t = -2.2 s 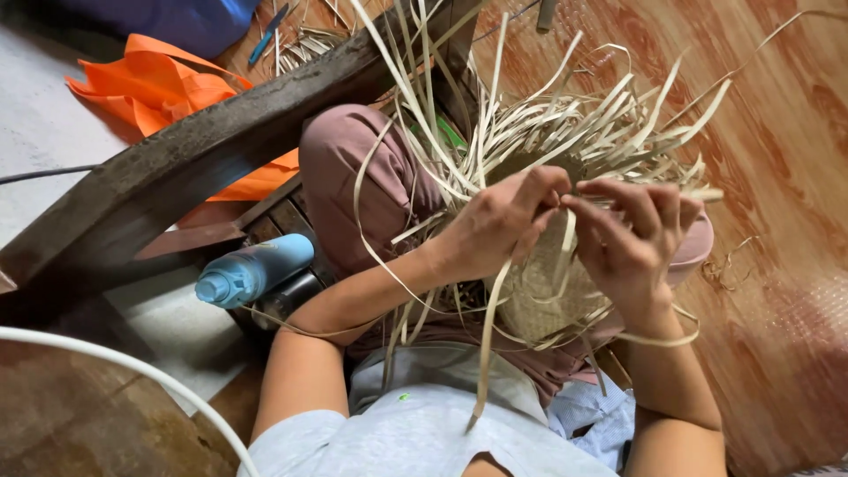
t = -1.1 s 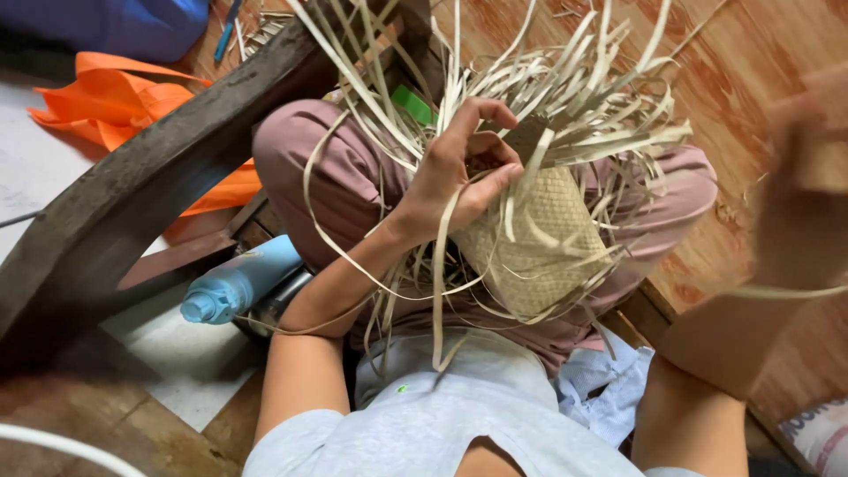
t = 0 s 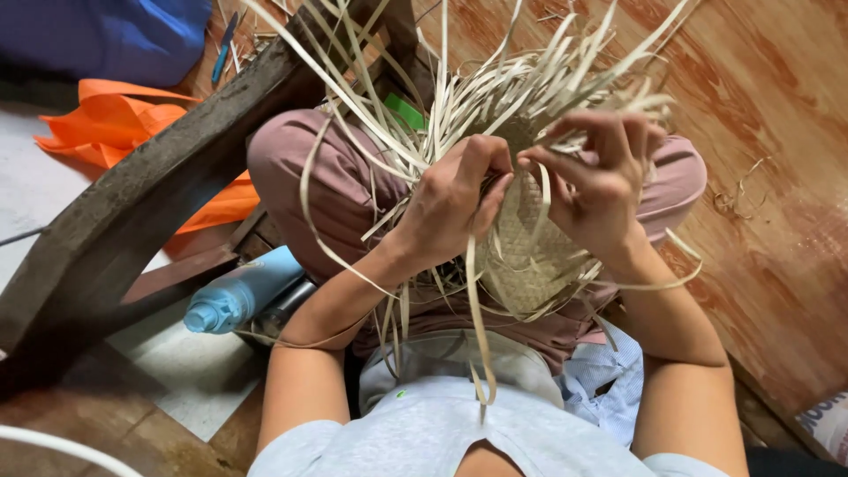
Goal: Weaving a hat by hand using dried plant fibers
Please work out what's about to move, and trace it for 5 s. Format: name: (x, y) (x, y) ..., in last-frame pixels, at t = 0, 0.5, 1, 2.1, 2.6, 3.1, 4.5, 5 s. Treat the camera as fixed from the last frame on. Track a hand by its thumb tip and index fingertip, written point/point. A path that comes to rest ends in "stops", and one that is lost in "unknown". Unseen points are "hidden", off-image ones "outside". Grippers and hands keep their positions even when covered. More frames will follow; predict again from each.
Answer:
left hand: (508, 170)/(507, 159) (512, 182)/(510, 150) (514, 173)/(526, 163) (512, 176)/(517, 156) (515, 169)/(521, 158) (514, 178)/(526, 151) (508, 173)/(510, 148) (516, 173)/(505, 151)
right hand: (525, 150)/(534, 153) (567, 72)/(601, 70) (533, 161)/(550, 153) (508, 224)/(507, 212) (655, 282)/(674, 279) (574, 224)/(581, 194) (508, 209)/(504, 211) (540, 189)/(529, 182)

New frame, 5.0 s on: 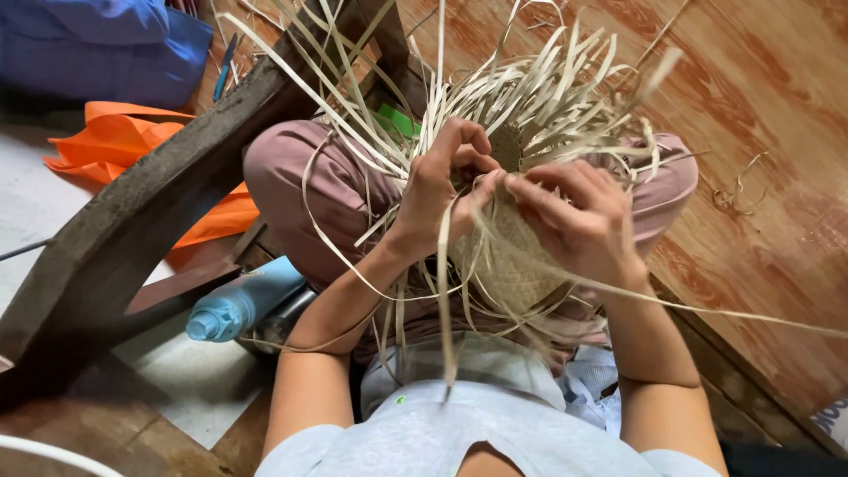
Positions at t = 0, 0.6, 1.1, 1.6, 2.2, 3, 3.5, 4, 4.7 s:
partly woven straw hat with loose fiber ends: (517, 199) (523, 196) (518, 192) (524, 199) (525, 191) (519, 192) (514, 191) (523, 191) (557, 209)
left hand: (500, 171)/(486, 150) (507, 175)/(499, 159) (504, 162)/(497, 129) (509, 180)/(516, 157) (504, 177)/(503, 172) (506, 171)/(512, 174) (510, 162)/(513, 164) (498, 164)/(500, 160) (573, 213)/(593, 196)
right hand: (525, 186)/(513, 180) (516, 157)/(520, 160) (521, 205)/(504, 206) (538, 166)/(531, 162) (559, 135)/(576, 104) (510, 196)/(507, 200) (507, 223)/(506, 225) (707, 346)/(724, 353) (631, 218)/(631, 198)

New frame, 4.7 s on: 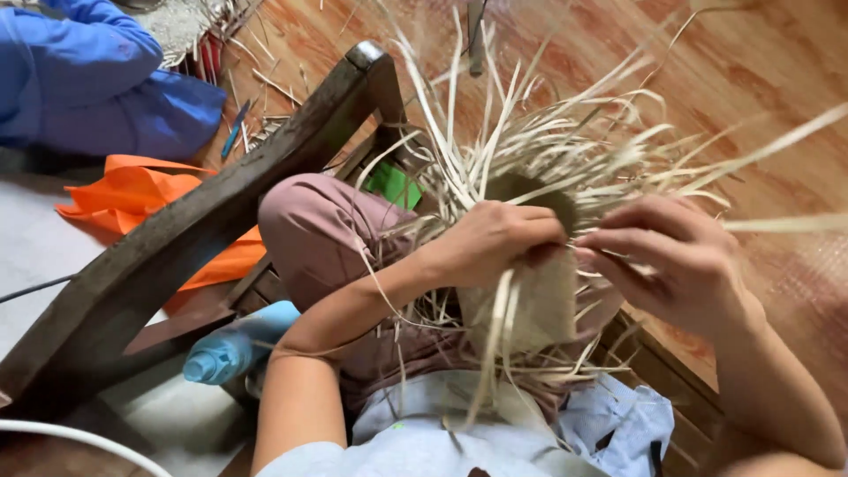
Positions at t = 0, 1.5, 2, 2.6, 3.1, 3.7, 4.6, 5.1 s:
partly woven straw hat with loose fiber ends: (526, 252) (497, 265) (504, 252) (513, 248) (508, 260) (489, 254) (482, 247) (486, 247)
left hand: (542, 256)/(557, 241) (493, 244)/(492, 211) (495, 233)/(493, 233) (508, 224)/(512, 219) (508, 232)/(517, 212) (491, 214)/(480, 218) (474, 209)/(464, 217) (478, 212)/(464, 218)
right hand: (588, 259)/(586, 242) (496, 244)/(498, 238) (665, 79)/(652, 113) (551, 218)/(556, 213) (513, 248)/(510, 244) (492, 220)/(502, 197) (482, 223)/(487, 213) (488, 222)/(493, 212)

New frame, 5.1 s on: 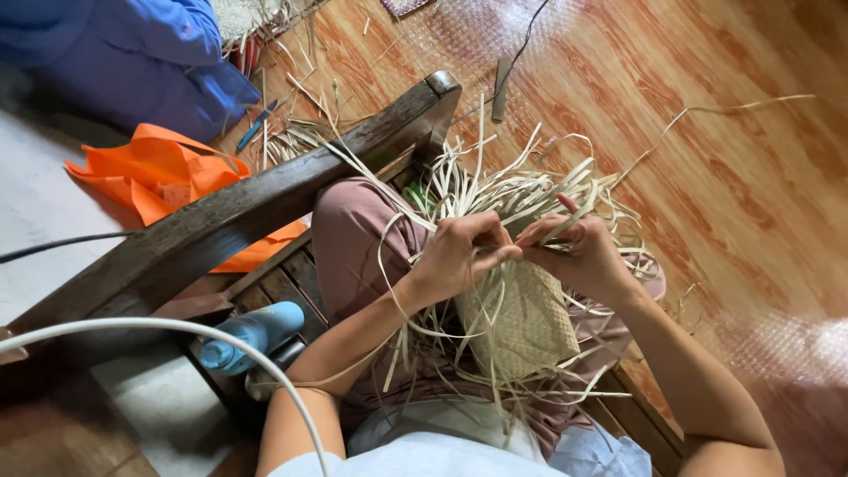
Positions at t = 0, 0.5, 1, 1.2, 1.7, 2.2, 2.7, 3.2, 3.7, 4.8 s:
partly woven straw hat with loose fiber ends: (514, 281) (527, 276) (535, 277) (534, 280) (527, 291) (533, 302) (541, 298) (541, 288) (526, 270) (503, 281)
left hand: (514, 247)/(499, 250) (510, 241)/(499, 249) (523, 246)/(505, 250) (520, 245)/(502, 249) (512, 250)/(494, 250) (508, 261)/(491, 251) (520, 262)/(510, 259) (525, 256)/(511, 255) (523, 244)/(513, 235) (521, 257)/(523, 246)
right hand: (519, 258)/(525, 249) (535, 238)/(537, 233) (527, 249)/(530, 242) (529, 248)/(531, 243) (512, 265)/(511, 266) (506, 280)/(508, 283) (518, 287)/(527, 269) (546, 285)/(537, 270) (513, 281)/(534, 254) (526, 248)/(530, 248)

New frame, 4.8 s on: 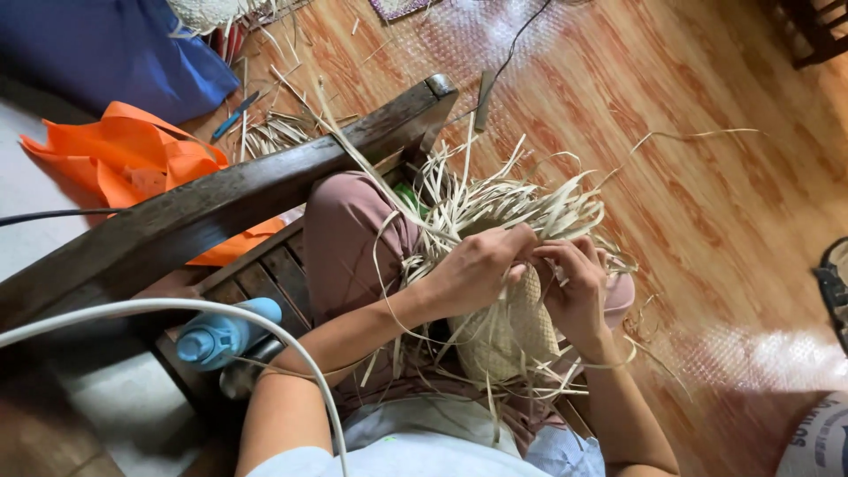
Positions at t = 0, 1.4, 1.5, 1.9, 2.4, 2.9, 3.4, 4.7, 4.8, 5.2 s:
partly woven straw hat with loose fiber ends: (504, 285) (526, 280) (530, 279) (524, 285) (529, 284) (540, 285) (534, 288) stops
right hand: (528, 254)/(532, 253) (537, 271)/(535, 276) (532, 275)/(529, 274) (610, 298)/(586, 296) (545, 261)/(551, 250) (577, 300)/(568, 270) (523, 272)/(534, 268) (530, 280)/(528, 283) (534, 277)/(532, 286) (532, 257)/(534, 256)

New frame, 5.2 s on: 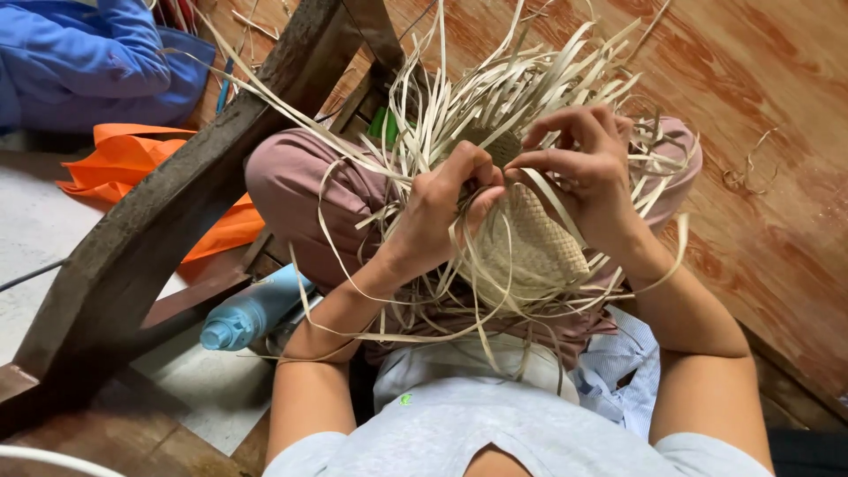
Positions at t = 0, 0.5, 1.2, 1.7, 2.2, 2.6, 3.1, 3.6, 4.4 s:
left hand: (501, 186)/(489, 180) (497, 193)/(502, 187) (507, 184)/(509, 181) (507, 190)/(510, 183) (488, 191)/(485, 184) (483, 189)/(475, 189) (492, 198)/(479, 192) (488, 177)/(477, 173) (496, 189)/(489, 177)
right hand: (510, 168)/(514, 165) (579, 92)/(663, 35) (503, 221)/(502, 219) (507, 187)/(512, 182) (504, 170)/(479, 157) (505, 154)/(512, 163) (491, 222)/(491, 209) (563, 204)/(561, 187) (520, 176)/(531, 177)

